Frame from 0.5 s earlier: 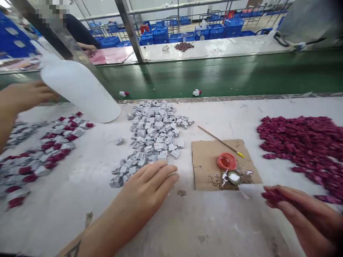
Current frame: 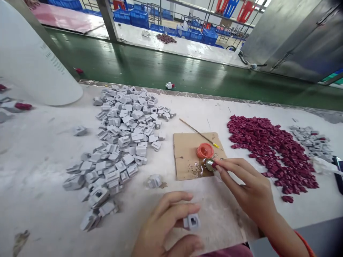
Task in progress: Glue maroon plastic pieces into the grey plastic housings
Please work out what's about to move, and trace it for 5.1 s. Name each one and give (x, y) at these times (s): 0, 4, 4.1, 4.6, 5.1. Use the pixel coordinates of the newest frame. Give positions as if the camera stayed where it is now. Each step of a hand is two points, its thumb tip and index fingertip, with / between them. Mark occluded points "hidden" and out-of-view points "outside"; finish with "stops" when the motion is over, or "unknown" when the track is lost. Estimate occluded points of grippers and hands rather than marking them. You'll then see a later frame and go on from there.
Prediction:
grey plastic housing: (155, 181) (188, 207) (187, 205) (188, 199) (187, 198)
maroon plastic piece: hidden (212, 163) (213, 164) (203, 198) (196, 200)
left hand: (197, 231)/(200, 211) (185, 211)/(187, 203) (184, 211)/(187, 204) (185, 205)/(190, 198) (187, 202)/(192, 192)
right hand: (222, 168)/(215, 163) (218, 165)/(211, 162) (220, 165)/(214, 162) (210, 204)/(207, 198) (206, 207)/(196, 200)

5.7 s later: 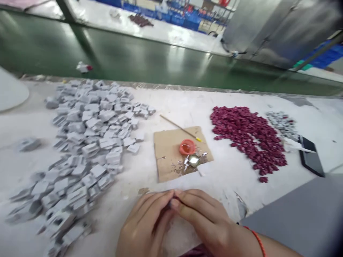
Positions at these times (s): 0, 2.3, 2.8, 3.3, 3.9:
maroon plastic piece: hidden hidden (220, 194) (220, 185) (194, 161)

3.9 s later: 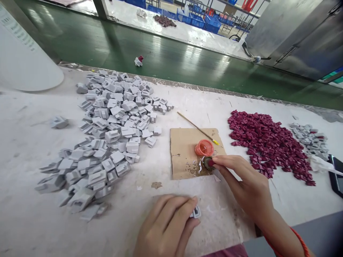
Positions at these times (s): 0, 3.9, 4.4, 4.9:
maroon plastic piece: hidden (221, 165) (214, 161) (223, 170)
left hand: (189, 216)/(197, 203) (205, 227)/(213, 210) unknown
right hand: (220, 165)/(214, 162) (228, 171)/(223, 164) (223, 164)/(214, 160) (227, 171)/(224, 165)

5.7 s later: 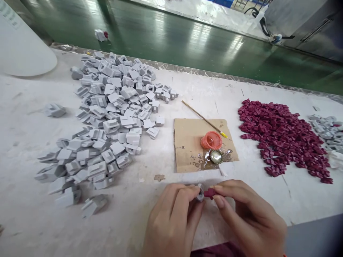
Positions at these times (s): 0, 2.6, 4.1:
grey plastic housing: (95, 206) hidden (200, 198)
maroon plastic piece: hidden (239, 167) (211, 201)
right hand: (217, 197)/(215, 193) (245, 172)/(242, 164) (213, 202)/(215, 202)

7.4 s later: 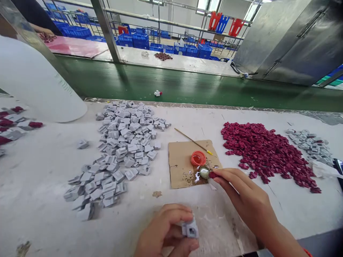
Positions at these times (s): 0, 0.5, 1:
maroon plastic piece: (213, 175) (213, 189) (200, 227)
right hand: (219, 179)/(212, 173) (219, 194)/(214, 187) (205, 231)/(204, 229)

